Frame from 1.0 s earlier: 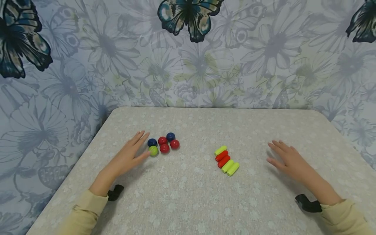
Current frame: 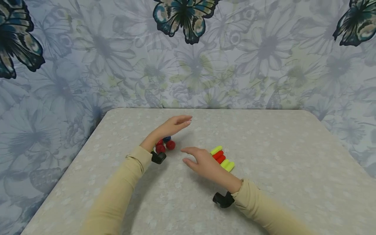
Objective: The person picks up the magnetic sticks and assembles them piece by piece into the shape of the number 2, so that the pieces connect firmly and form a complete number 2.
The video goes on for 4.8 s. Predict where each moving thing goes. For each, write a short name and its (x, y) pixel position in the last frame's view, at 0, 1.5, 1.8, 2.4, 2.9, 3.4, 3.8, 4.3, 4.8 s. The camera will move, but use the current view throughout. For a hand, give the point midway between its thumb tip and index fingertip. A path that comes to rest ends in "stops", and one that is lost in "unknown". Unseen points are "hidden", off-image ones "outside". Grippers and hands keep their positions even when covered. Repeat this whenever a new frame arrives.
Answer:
red ball: (170, 145) (186, 164) (193, 173) (199, 180) (200, 180) (203, 176) (213, 163) (214, 153) (215, 157)
neon yellow magnetic stick: (216, 150) (216, 150) (216, 150) (217, 149) (217, 149) (214, 146) (205, 146) (199, 151) (201, 156)
left hand: (186, 119) (196, 129) (205, 138) (213, 148) (212, 148) (208, 146) (201, 147) (195, 152) (198, 156)
right hand: (177, 154) (180, 163) (187, 173) (192, 179) (193, 180) (197, 177) (207, 163) (208, 153) (204, 157)

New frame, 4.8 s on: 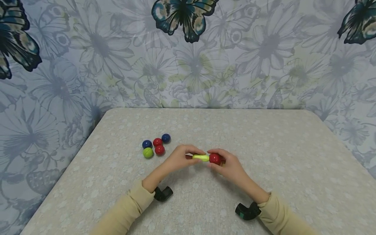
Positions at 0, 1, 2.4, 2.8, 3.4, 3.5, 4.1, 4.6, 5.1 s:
red ball: (215, 159) (216, 162) (215, 162) (207, 159) stops
red ball: (160, 150) (161, 151) (189, 159) (184, 156) stops
neon yellow magnetic stick: (201, 157) (201, 161) (201, 162) (195, 157) stops
left hand: (198, 157) (159, 152) (196, 163) (191, 159) stops
right hand: (204, 159) (202, 164) (202, 163) (211, 153) (209, 157) (209, 157) (209, 157) (209, 159) (204, 163)

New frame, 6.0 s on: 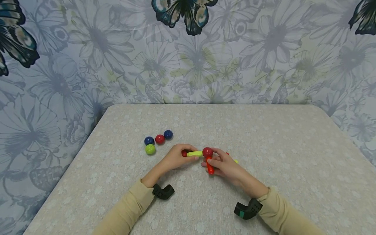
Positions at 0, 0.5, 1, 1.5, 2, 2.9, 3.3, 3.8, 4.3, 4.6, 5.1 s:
red ball: (207, 153) (207, 154) (201, 156) (195, 154) stops
red ball: (184, 153) (184, 154) (179, 153) (173, 151) (170, 154) (169, 153) stops
lime green ball: (150, 149) (150, 149) (150, 149) (150, 149) (151, 150) (152, 150) (186, 181) (190, 181) stops
neon yellow magnetic stick: (195, 153) (194, 154) (188, 155) (182, 153) stops
red magnetic stick: (210, 166) (209, 168) (202, 171) (195, 168) (194, 168) (194, 168) (193, 166) stops
left hand: (193, 156) (193, 156) (187, 157) (181, 155) (172, 145) (150, 150) (181, 179) (185, 178) stops
right hand: (203, 155) (202, 155) (195, 157) (190, 155) (190, 154) (190, 154) (190, 153) (189, 153) (189, 152) (190, 153) (190, 159)

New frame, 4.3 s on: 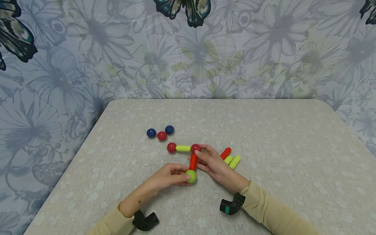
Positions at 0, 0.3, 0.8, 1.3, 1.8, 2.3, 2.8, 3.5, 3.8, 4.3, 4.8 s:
neon yellow magnetic stick: (183, 148) (183, 148) (184, 148) (185, 149) (186, 149) (186, 151) (190, 151) (187, 151) stops
red magnetic stick: (226, 153) (226, 153) (226, 153) (226, 153) (226, 153) (226, 153) (225, 155) (222, 145) (205, 137) (177, 164) (180, 173)
left hand: (186, 175) (185, 174) (185, 173) (185, 172) (182, 159) (205, 131) (219, 151) (214, 145) (196, 139) (171, 162) (174, 171)
right hand: (191, 148) (191, 149) (192, 155) (190, 164) stops

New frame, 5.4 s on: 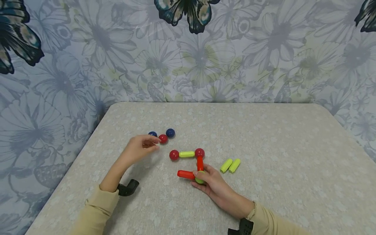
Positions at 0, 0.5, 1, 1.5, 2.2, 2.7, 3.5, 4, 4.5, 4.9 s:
red ball: (163, 139) (167, 140) (174, 140) stops
dark blue ball: (170, 133) (170, 133) (170, 133) (174, 129) (174, 127) (166, 159) (171, 171) stops
left hand: (157, 146) (157, 143) (164, 138) (169, 132) (173, 128) (164, 160) (170, 172) stops

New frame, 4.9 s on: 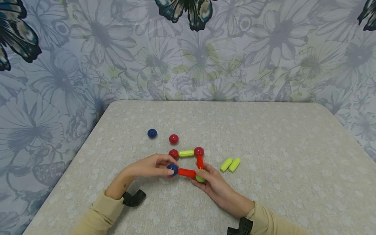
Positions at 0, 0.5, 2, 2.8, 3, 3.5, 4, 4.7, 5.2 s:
lime green ball: (201, 176) (202, 175) (204, 174) (206, 180) (206, 179) (209, 172) (209, 170) stops
dark blue ball: (173, 170) (173, 169) (175, 171) (177, 178) (177, 177) (181, 173) stops
red magnetic stick: (200, 163) (201, 160) (202, 161) (203, 165) (203, 165) (204, 159) stops
red magnetic stick: (187, 173) (188, 172) (190, 173) (192, 179) (192, 179) (195, 172) (196, 169) stops
neon yellow magnetic stick: (226, 164) (226, 164) (226, 164) (226, 164) (226, 166) (224, 163) (211, 168) (188, 187) (186, 186)
left hand: (170, 170) (171, 169) (174, 171) (176, 177) (176, 176) (179, 171) (180, 167) stops
right hand: (192, 165) (193, 163) (200, 174) (222, 162) (218, 167) (219, 164) (205, 166) (184, 186) (182, 184)

